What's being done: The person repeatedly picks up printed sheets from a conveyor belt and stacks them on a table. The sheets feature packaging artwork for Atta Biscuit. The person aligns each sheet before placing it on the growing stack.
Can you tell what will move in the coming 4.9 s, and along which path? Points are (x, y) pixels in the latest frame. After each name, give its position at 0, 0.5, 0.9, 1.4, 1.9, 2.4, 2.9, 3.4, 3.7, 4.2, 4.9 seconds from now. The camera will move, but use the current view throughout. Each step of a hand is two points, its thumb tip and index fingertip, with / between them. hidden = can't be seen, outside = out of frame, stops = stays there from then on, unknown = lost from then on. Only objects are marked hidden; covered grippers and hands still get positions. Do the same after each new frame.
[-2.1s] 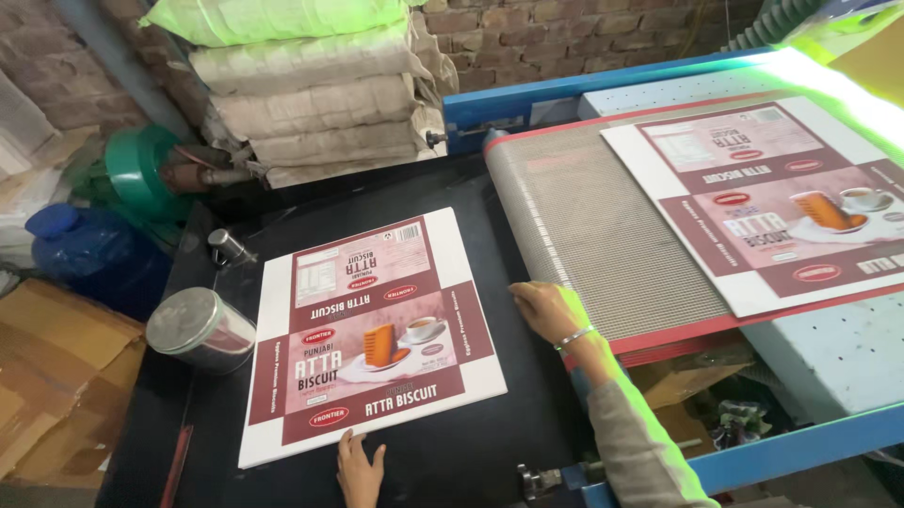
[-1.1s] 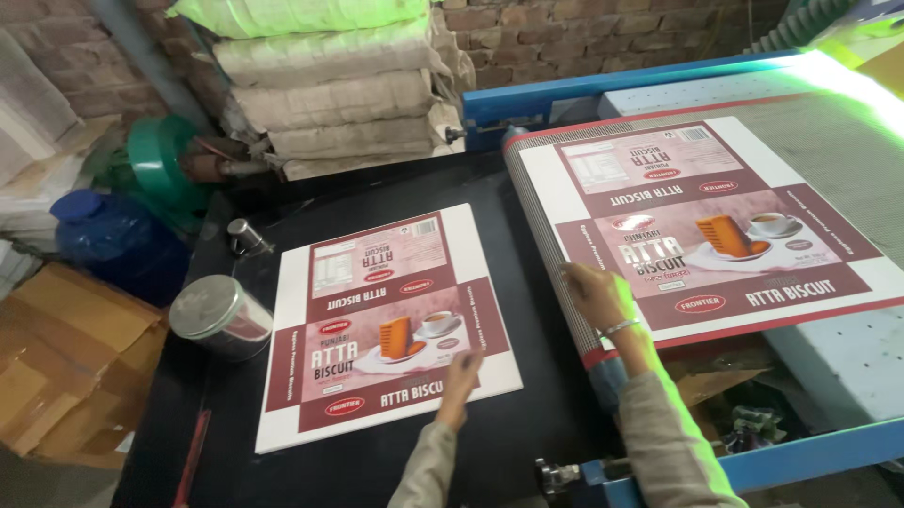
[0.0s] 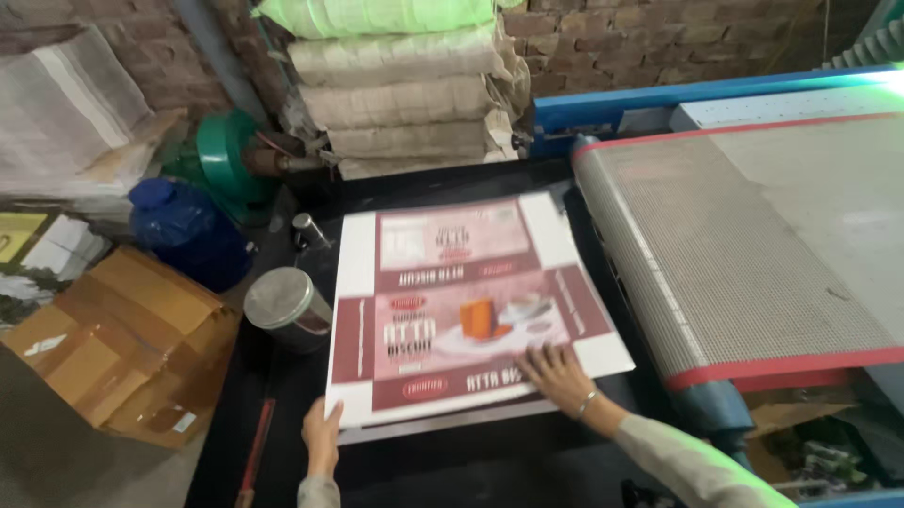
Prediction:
Atta Biscuit printed sheet: (463, 296) (441, 312) (445, 314) stops
Atta Biscuit printed sheet: hidden hidden hidden outside outside outside outside outside outside (872, 225) (483, 281)
left hand: (344, 396)/(340, 394) (348, 455)/(320, 414) (340, 446)/(331, 408) (410, 444)/(385, 400) (487, 436)/(459, 410) (477, 438)/(454, 415) (477, 440)/(456, 416) (512, 384)/(492, 377) (556, 364)/(554, 365) (619, 338)/(628, 351) (347, 385)/(349, 377)
right hand: (541, 379)/(523, 353) (553, 377)/(551, 346) (558, 363)/(570, 331) (599, 342)/(596, 320) (627, 312)/(622, 302) (624, 310)/(619, 301) (633, 308)/(627, 299) (646, 295)/(641, 288) (669, 289)/(664, 280) (676, 289)/(670, 278) (566, 370)/(548, 342)

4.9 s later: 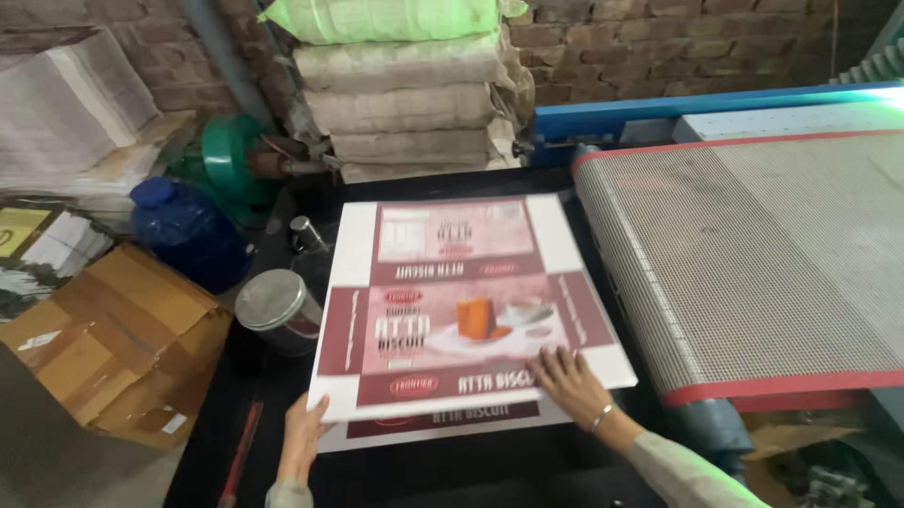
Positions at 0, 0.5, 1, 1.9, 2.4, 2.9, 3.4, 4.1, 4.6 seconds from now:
Atta Biscuit printed sheet: (460, 294) (433, 323) (434, 324) stops
Atta Biscuit printed sheet: hidden hidden hidden outside outside outside outside (764, 256) (527, 270)
left hand: (331, 394)/(334, 386) (337, 469)/(305, 420) (329, 465)/(316, 426) (480, 443)/(459, 421) (470, 443)/(457, 432) (469, 439)/(461, 438) (465, 430)/(458, 431) (588, 346)/(597, 356) (386, 358)/(385, 345)
right hand: (553, 385)/(536, 356) (558, 430)/(540, 376) (562, 400)/(567, 354) (599, 337)/(595, 324) (606, 334)/(603, 323) (608, 331)/(605, 322) (624, 317)/(619, 307) (632, 314)/(642, 279) (588, 354)/(569, 324)

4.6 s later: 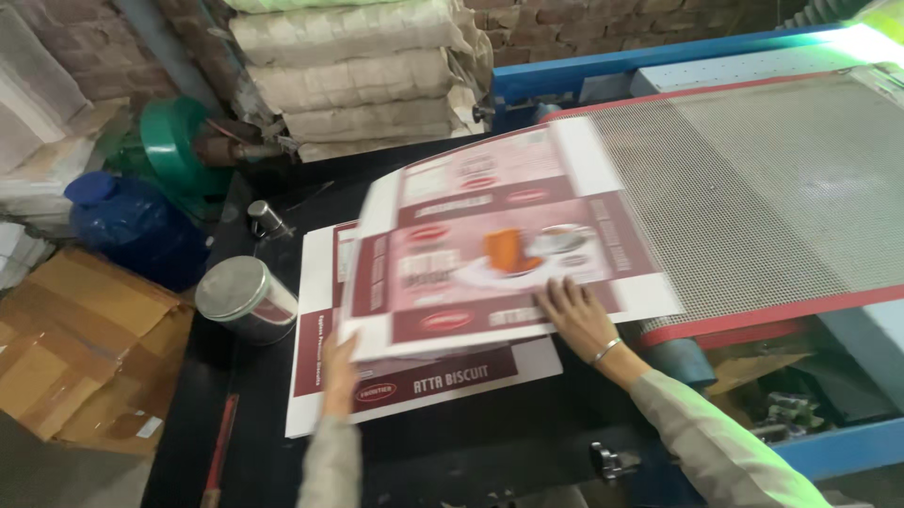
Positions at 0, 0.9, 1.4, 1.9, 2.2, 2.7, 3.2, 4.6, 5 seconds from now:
Atta Biscuit printed sheet: (487, 233) (409, 298) (410, 300) (415, 298) (415, 298) (415, 298) (415, 298) hidden hidden
Atta Biscuit printed sheet: hidden hidden outside outside outside outside outside (413, 299) (415, 295)
left hand: (360, 338)/(358, 325) (327, 444)/(297, 402) (330, 439)/(296, 411) (470, 422)/(446, 395) (513, 412)/(505, 403) (493, 406)/(479, 394) (538, 346)/(535, 347) (322, 417)/(289, 380) (312, 442)/(299, 392)
right hand: (559, 316)/(538, 288) (535, 353)/(543, 308) (531, 338)/(524, 298) (582, 287)/(578, 269) (604, 268)/(600, 262) (608, 264)/(601, 256) (653, 246)/(652, 229) (519, 397)/(499, 366) (536, 355)/(542, 316)

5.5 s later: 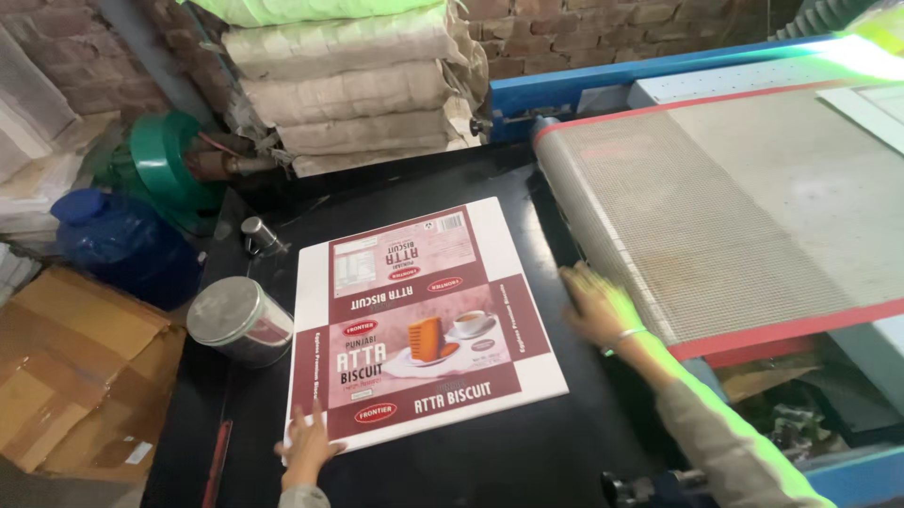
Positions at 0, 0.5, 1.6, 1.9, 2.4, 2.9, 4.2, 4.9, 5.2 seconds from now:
Atta Biscuit printed sheet: (876, 116) (876, 116) (876, 116) (876, 116) (876, 116) (712, 203) (419, 315) (413, 310) (413, 310)
left hand: (347, 448)/(317, 399) (478, 388)/(459, 371) (478, 365)/(487, 373) (477, 362)/(485, 373) (532, 342)/(528, 347) (603, 301)/(603, 304) (316, 476)/(297, 416) (343, 480)/(322, 413) (450, 429)/(433, 386)
right hand: (569, 314)/(570, 272) (669, 275)/(674, 247) (688, 269)/(692, 244) (694, 266)/(700, 242) (718, 259)/(723, 238) (679, 265)/(698, 231) (541, 386)/(545, 336) (570, 329)/(570, 318) (650, 274)/(647, 269)

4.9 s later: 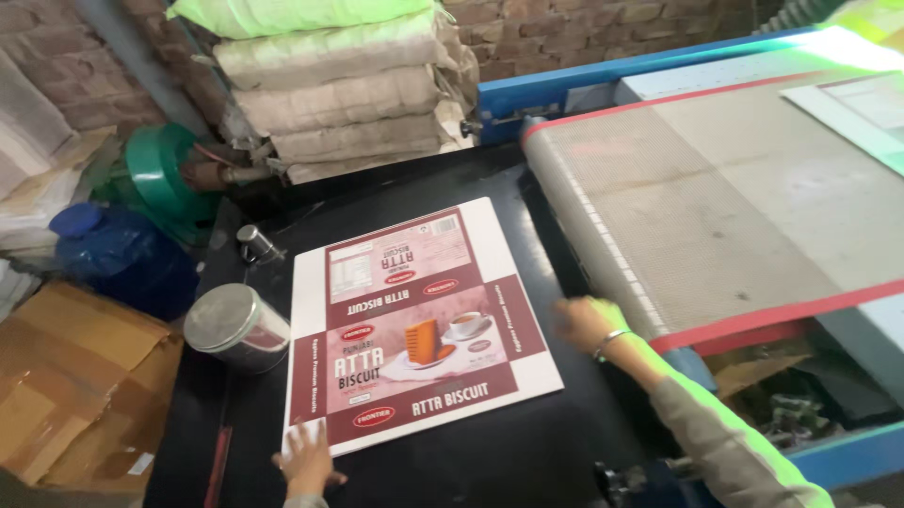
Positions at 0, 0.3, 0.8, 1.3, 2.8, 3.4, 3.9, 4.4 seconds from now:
Atta Biscuit printed sheet: (864, 116) (864, 116) (864, 116) (864, 116) (716, 200) (449, 266) (408, 315) (408, 316)
left hand: (344, 483)/(322, 418) (449, 429)/(431, 387) (500, 404)/(475, 378) (505, 397)/(480, 372) (576, 314)/(585, 320) (323, 392)/(320, 372) (312, 431)/(281, 419) (322, 432)/(285, 414)
right hand: (563, 326)/(564, 315) (641, 268)/(637, 263) (641, 262)/(639, 258) (639, 263)/(636, 258) (646, 254)/(649, 250) (550, 337)/(527, 310) (531, 404)/(495, 367) (529, 391)/(530, 332)

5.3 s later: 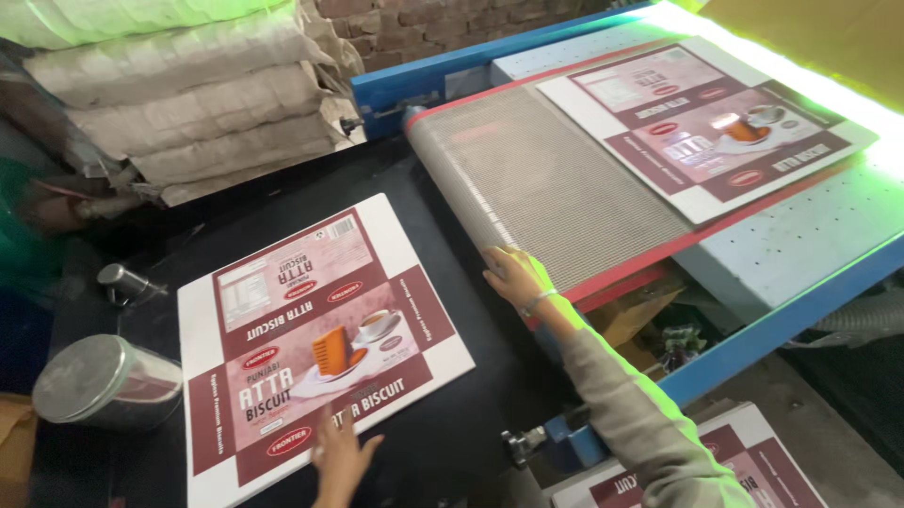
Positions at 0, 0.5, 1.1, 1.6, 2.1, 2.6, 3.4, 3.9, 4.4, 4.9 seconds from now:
Atta Biscuit printed sheet: (689, 121) (689, 121) (689, 121) (560, 170) (353, 263) (312, 338) stops
left hand: (380, 440)/(345, 407) (394, 425)/(365, 413) (446, 355)/(443, 356) (475, 299)/(489, 304) (245, 407)/(248, 399) (222, 487)/(194, 485) outside/(204, 484) (372, 450)/(332, 417) (383, 433)/(364, 424) (378, 433)/(371, 434)
right hand: (485, 276)/(483, 252) (494, 269)/(494, 258) (522, 229)/(518, 224) (505, 248)/(505, 231) (468, 309)/(447, 285) (472, 390)/(430, 368) (462, 370)/(447, 321) (477, 298)/(474, 267) (491, 274)/(490, 261) (501, 264)/(496, 254)

